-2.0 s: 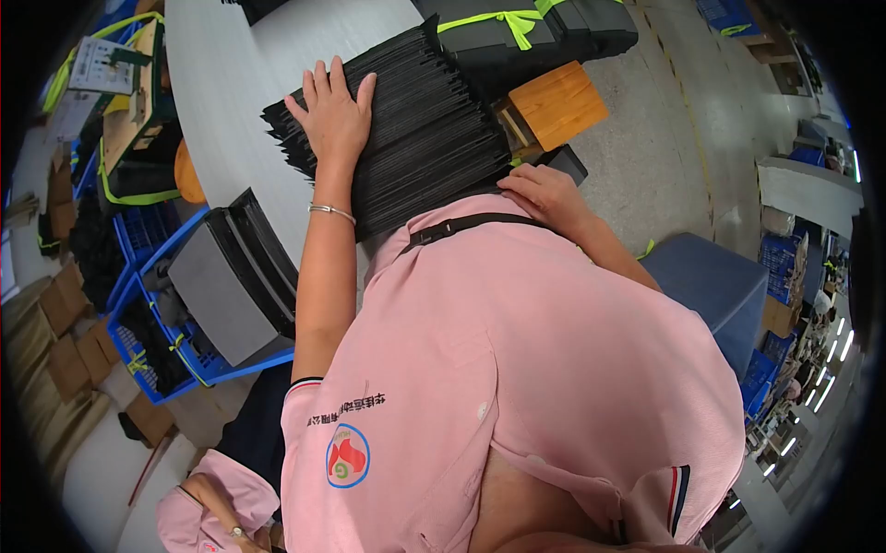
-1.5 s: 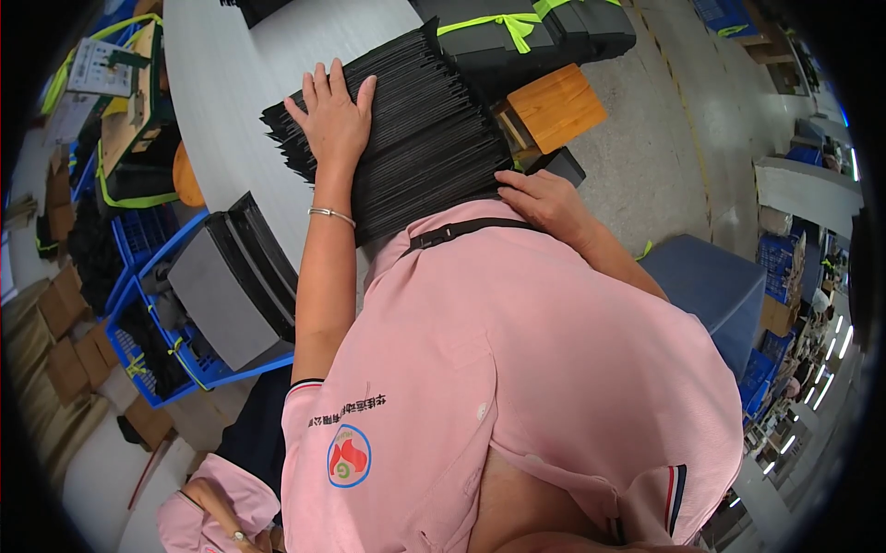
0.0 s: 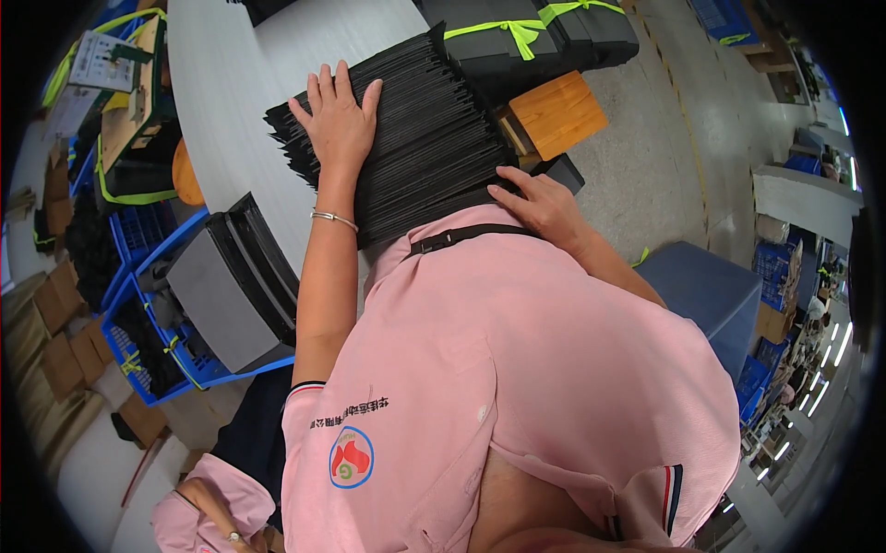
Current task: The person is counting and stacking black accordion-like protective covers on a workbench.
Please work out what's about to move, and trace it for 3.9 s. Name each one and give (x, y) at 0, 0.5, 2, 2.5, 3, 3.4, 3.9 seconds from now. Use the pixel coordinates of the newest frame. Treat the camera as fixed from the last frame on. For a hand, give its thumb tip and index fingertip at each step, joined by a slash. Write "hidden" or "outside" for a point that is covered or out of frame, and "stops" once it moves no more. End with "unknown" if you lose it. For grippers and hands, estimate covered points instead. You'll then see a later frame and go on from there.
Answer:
right hand: (511, 207)/(496, 189) (502, 203)/(487, 173) (500, 202)/(490, 178) (507, 198)/(488, 176) (494, 200)/(480, 165) stops

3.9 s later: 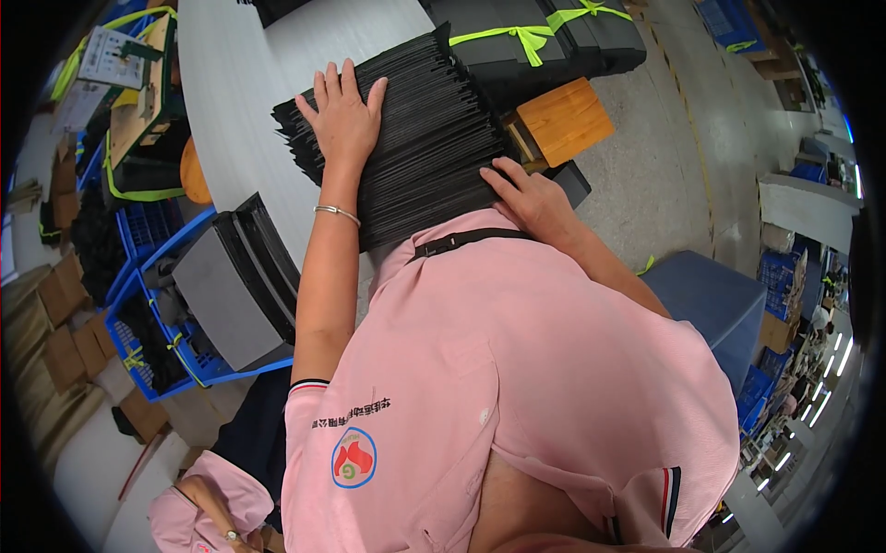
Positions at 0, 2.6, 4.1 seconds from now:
right hand: (500, 205)/(487, 172) (477, 188)/(483, 156) (466, 168)/(479, 140)

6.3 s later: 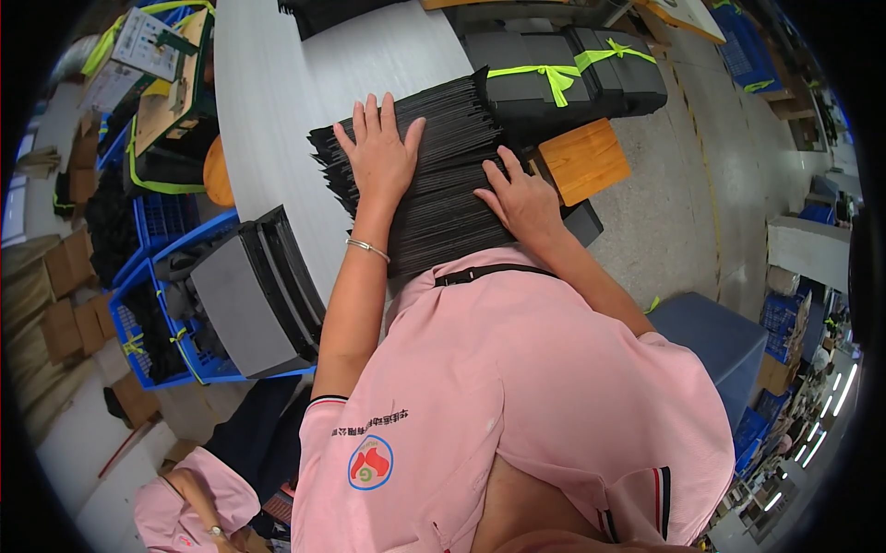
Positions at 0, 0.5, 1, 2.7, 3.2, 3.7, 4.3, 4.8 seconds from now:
right hand: (479, 193)/(492, 166) (470, 186)/(486, 145) (474, 180)/(489, 157) (470, 172)/(485, 146) (468, 171)/(482, 138) (466, 169)/(483, 132) (465, 169)/(482, 136) (457, 165)/(470, 124)

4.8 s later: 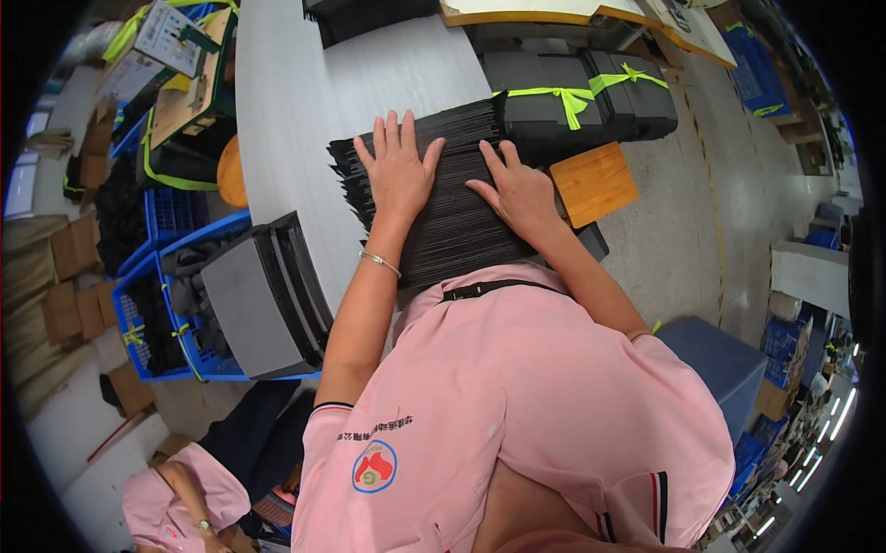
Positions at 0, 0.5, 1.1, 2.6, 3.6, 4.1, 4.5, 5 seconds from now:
stack of black panels: (447, 195) (431, 222) (423, 228) (439, 203) (291, 117) (277, 103) (268, 90) (266, 79)
small bunch of dark grey panels: hidden (421, 131) (209, 276) (240, 305) hidden hidden hidden hidden
left hand: (438, 143)/(404, 114) (424, 151)/(410, 107) (156, 296)/(175, 281) (425, 167)/(402, 171) (365, 172)/(365, 168) (353, 149)/(355, 147) (331, 128)/(352, 127) (336, 110)/(347, 95)
right hand: (471, 184)/(485, 144) (471, 184)/(486, 151) (479, 177)/(493, 147) (510, 217)/(508, 215) (347, 138)/(286, 127) (326, 113)/(277, 84) (316, 97)/(267, 75) (279, 93)/(247, 78)

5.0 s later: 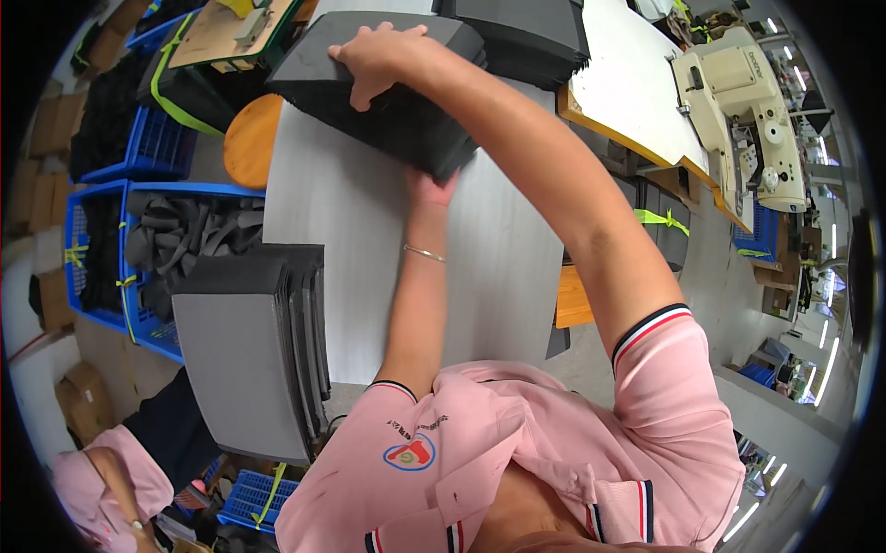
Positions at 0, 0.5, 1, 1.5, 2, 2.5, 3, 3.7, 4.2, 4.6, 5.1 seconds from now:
stack of black panels: (385, 90) (386, 91) (335, 49) (336, 12) (344, 54) stops
stack of dark grey panels: (252, 351) (252, 351) (252, 351) (252, 351) (252, 351) (254, 342) (246, 369) (431, 321) (427, 333) (440, 341) (433, 319)
left hand: (407, 141)/(425, 128) (410, 149)/(434, 136) (411, 190)/(427, 184) (438, 280)/(444, 270) (322, 448)/(295, 420) (249, 384)/(203, 356) (239, 414)/(192, 387) (413, 412)/(414, 395) (416, 236)/(404, 204) (426, 254)/(408, 209) (317, 201)/(348, 196)
right hand: (370, 99)/(334, 52) (412, 124)/(364, 66) (369, 86)/(314, 43) (383, 15)/outside (360, 273)/(358, 270) (327, 275)/(322, 294) (313, 275)/(315, 281) (380, 261)/(408, 220) (401, 316)/(420, 264) (497, 311)/(539, 265) (534, 249)/(511, 216)

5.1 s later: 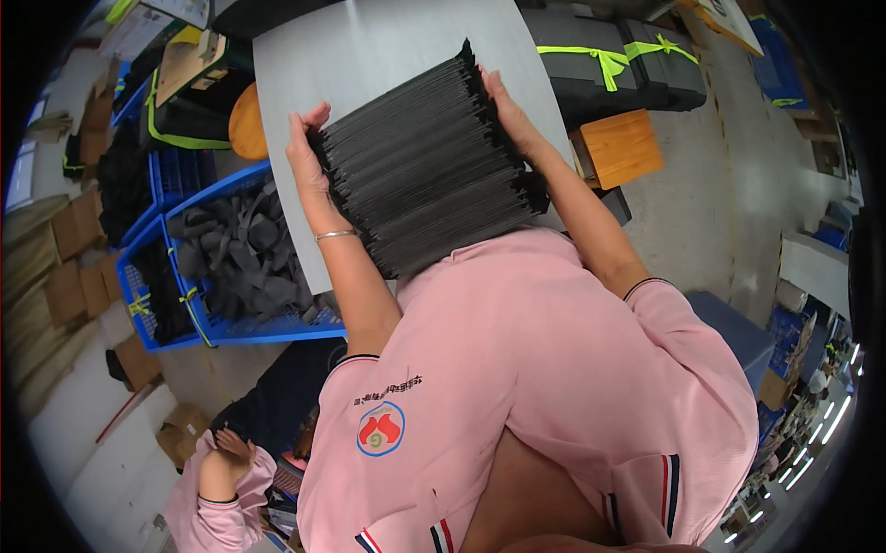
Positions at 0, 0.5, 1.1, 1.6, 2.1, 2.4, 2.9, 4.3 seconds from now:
left hand: (292, 111)/(323, 105) (305, 113)/(319, 109) (380, 104)/(346, 91) (410, 101)/(377, 81) (423, 117)/(379, 79) stops
right hand: (496, 71)/(475, 65) (495, 50)/(478, 43) (490, 58)/(476, 46) (441, 166)/(437, 112) (537, 242)/(538, 227) (525, 248)/(522, 230) (523, 247)/(521, 230) (517, 254)/(502, 222)

